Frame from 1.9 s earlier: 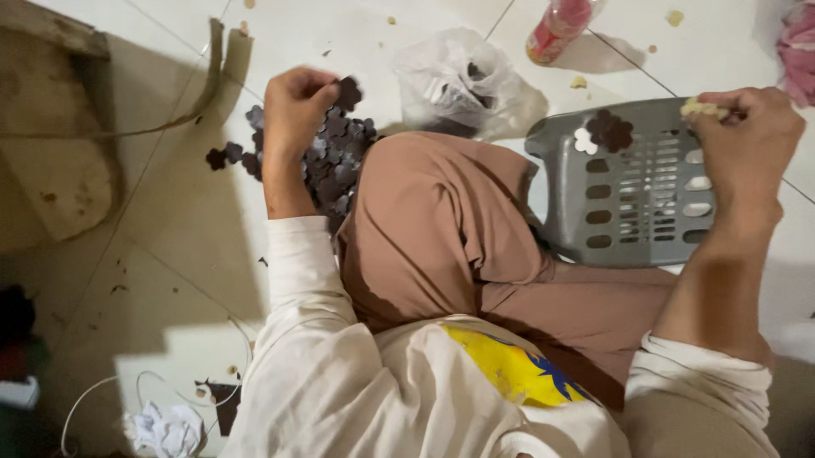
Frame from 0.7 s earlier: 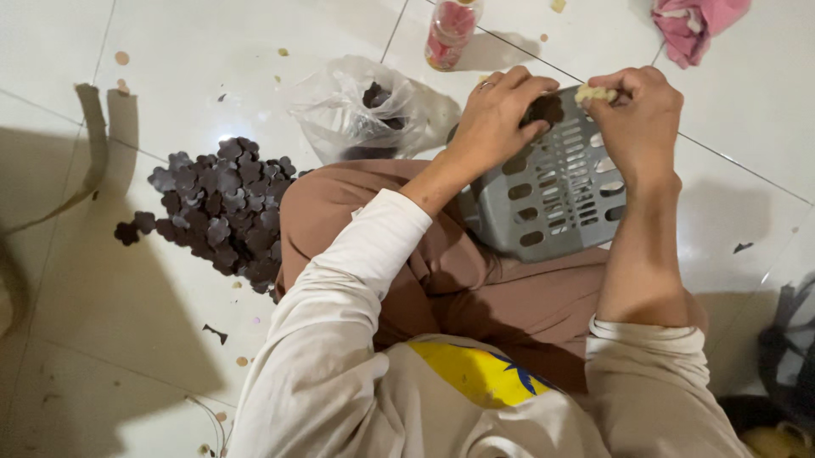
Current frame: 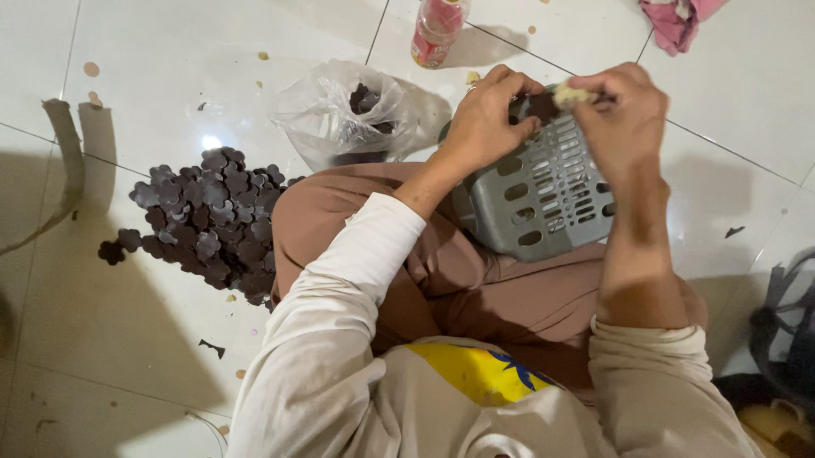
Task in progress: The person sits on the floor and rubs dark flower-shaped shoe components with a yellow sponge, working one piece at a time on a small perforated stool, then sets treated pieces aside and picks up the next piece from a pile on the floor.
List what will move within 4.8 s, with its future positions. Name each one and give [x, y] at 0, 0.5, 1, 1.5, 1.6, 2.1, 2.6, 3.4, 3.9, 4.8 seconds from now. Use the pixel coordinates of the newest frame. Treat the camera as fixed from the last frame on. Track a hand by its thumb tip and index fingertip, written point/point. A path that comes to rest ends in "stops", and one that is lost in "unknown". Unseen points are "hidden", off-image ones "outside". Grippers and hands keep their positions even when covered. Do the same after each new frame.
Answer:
yellow sponge: [572, 95] [543, 115] [539, 118] [545, 113] [540, 121] [599, 102] [540, 108] [569, 109] [558, 101] [588, 90]
dark flower-shaped piece: [541, 107] [522, 107] [521, 105] [519, 107] [522, 105] [542, 102] [521, 114] [532, 117] [532, 117] [520, 104]
left hand: [535, 124]/[535, 91] [522, 120]/[531, 91] [519, 114]/[531, 89] [518, 117]/[532, 90] [519, 117]/[532, 90] [526, 109]/[533, 93] [523, 113]/[521, 97] [518, 114]/[530, 97] [518, 118]/[542, 60] [524, 99]/[527, 88]
right hand: [574, 100]/[568, 82] [546, 120]/[545, 110] [535, 121]/[539, 111] [536, 115]/[538, 104] [531, 120]/[540, 116] [602, 109]/[609, 102] [535, 107]/[542, 100] [571, 107]/[567, 89] [559, 99]/[555, 86] [586, 95]/[594, 79]

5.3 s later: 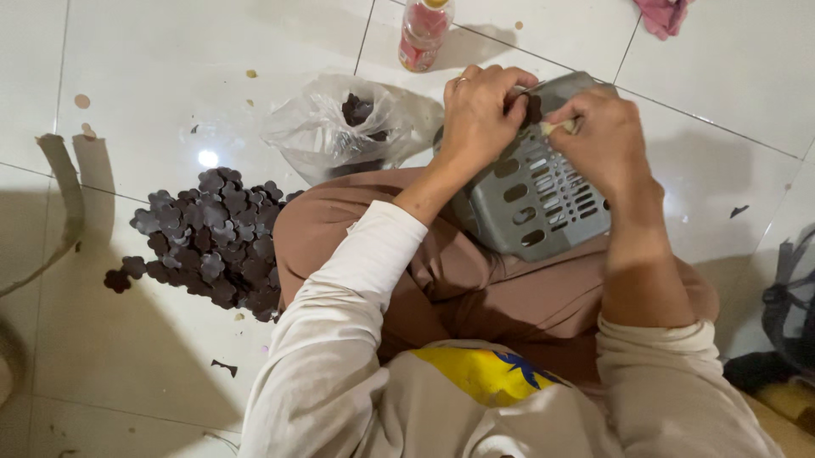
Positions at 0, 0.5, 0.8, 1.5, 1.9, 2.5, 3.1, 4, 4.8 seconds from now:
yellow sponge: [558, 126] [548, 122] [537, 104] [534, 126] [564, 93] [550, 110] [550, 114] [572, 103] [581, 98]
dark flower-shaped piece: [531, 109] [529, 107] [521, 111] [528, 102] [525, 100] [519, 101] [520, 101] [288, 153] hidden
left hand: [522, 99]/[532, 82] [519, 98]/[517, 95] [515, 96]/[507, 97] [513, 94]/[506, 93] [512, 90]/[495, 99] [506, 91]/[490, 90] [509, 93]/[500, 91] [283, 141]/[278, 130] [498, 146]/[493, 122]
right hand: [555, 130]/[555, 118] [555, 129]/[552, 114] [542, 109]/[543, 95] [536, 128]/[540, 122] [567, 100]/[565, 78] [537, 108]/[540, 99] [540, 112]/[540, 104] [567, 103]/[576, 94] [578, 98]/[590, 89]

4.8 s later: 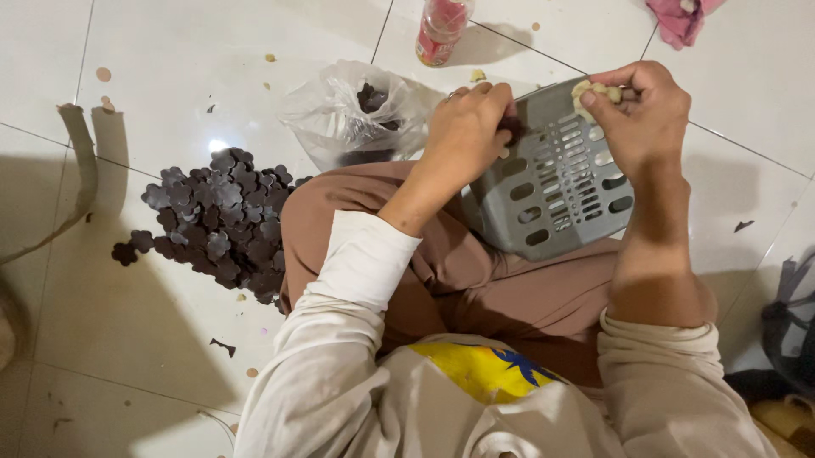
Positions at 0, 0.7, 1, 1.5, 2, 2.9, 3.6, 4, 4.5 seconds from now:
yellow sponge: [591, 95] [551, 94] [533, 108] [546, 110] [530, 119] [552, 121] [599, 105] [604, 95] [547, 96]
dark flower-shaped piece: [512, 129] [532, 115] [520, 113] [529, 114] [519, 114] [532, 113] [531, 110] [541, 97] [526, 99]
left hand: [506, 137]/[502, 112] [517, 119]/[527, 88] [517, 119]/[519, 88] [518, 118]/[517, 96] [510, 114]/[524, 83] [511, 114]/[519, 89] [528, 128]/[534, 91] [540, 103]/[534, 98] [520, 105]/[523, 75]
right hand: [588, 95]/[600, 86] [559, 94]/[554, 82] [541, 105]/[535, 97] [552, 108]/[543, 97] [527, 117]/[523, 106] [550, 121]/[546, 112] [606, 103]/[608, 101] [605, 89]/[614, 87] [551, 101]/[544, 82]

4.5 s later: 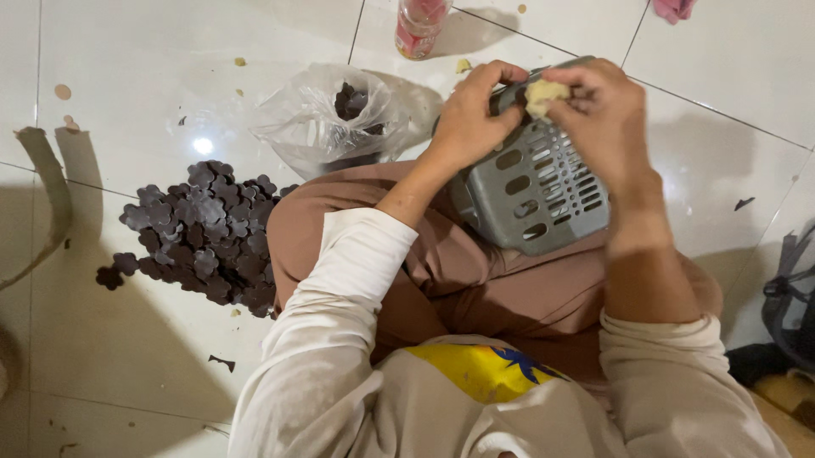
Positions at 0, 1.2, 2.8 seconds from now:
yellow sponge: [545, 97] [521, 101] [541, 94]
right hand: [550, 102]/[542, 83] [528, 106]/[521, 88] [547, 94]/[543, 80]

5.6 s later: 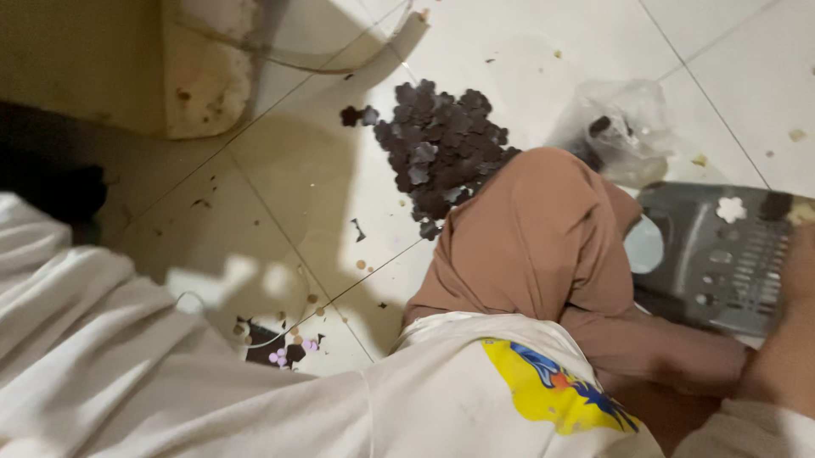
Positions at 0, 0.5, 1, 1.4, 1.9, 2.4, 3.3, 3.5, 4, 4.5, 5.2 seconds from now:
clear plastic bag of flower pieces: [615, 130] [615, 130] [615, 130] [615, 130] [615, 130] [615, 130] [615, 130] [615, 130] [640, 123] [644, 103] [633, 102]
dark flower-shaped piece: [774, 206] [774, 206] [774, 206] [782, 210] [791, 216] [790, 212] [520, 111] hidden hidden hidden hidden
left hand: [157, 190]/[151, 187] [318, 92]/[310, 77] outside outside [809, 211]/outside outside [556, 117]/[565, 100] [668, 114]/[683, 108] [697, 120]/[719, 95] [702, 85]/[727, 68] outside

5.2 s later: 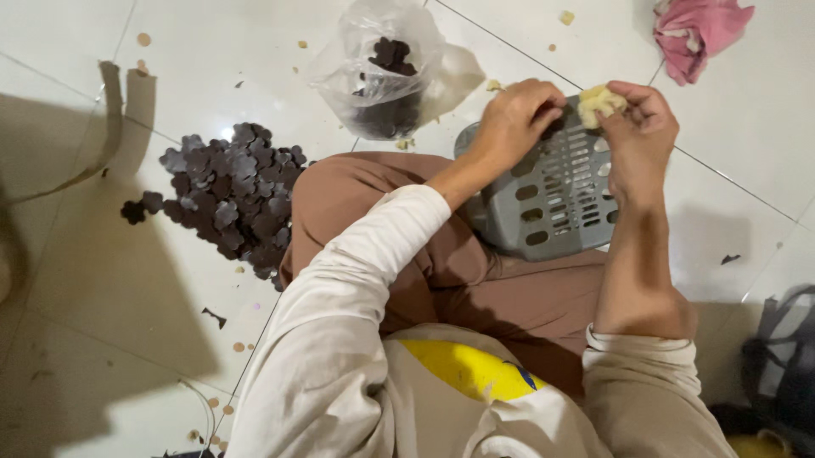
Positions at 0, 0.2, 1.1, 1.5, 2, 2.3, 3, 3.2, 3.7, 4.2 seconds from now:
yellow sponge: [599, 104] [568, 111] [575, 94] [576, 97] [555, 109] [558, 130] [553, 108] [552, 106] [592, 89] [587, 86]
dark flower-shaped piece: [553, 123] [544, 121] [544, 118] [543, 115] [535, 114] [542, 111] [536, 113] [541, 112] [553, 110] [552, 111]
left hand: [562, 109]/[560, 99] [536, 115]/[545, 83] [531, 122]/[540, 92] [531, 121]/[540, 88] [529, 114]/[540, 87] [528, 114]/[536, 92] [532, 115]/[533, 97] [532, 112]/[538, 79] [535, 114]/[540, 86] [534, 114]/[538, 87]
right hand: [601, 109]/[611, 86] [577, 116]/[576, 97] [573, 104]/[563, 88] [577, 109]/[567, 92] [558, 117]/[556, 100] [559, 126]/[557, 115] [552, 113]/[555, 98] [549, 115]/[558, 95] [591, 89]/[596, 90] [591, 89]/[589, 80]

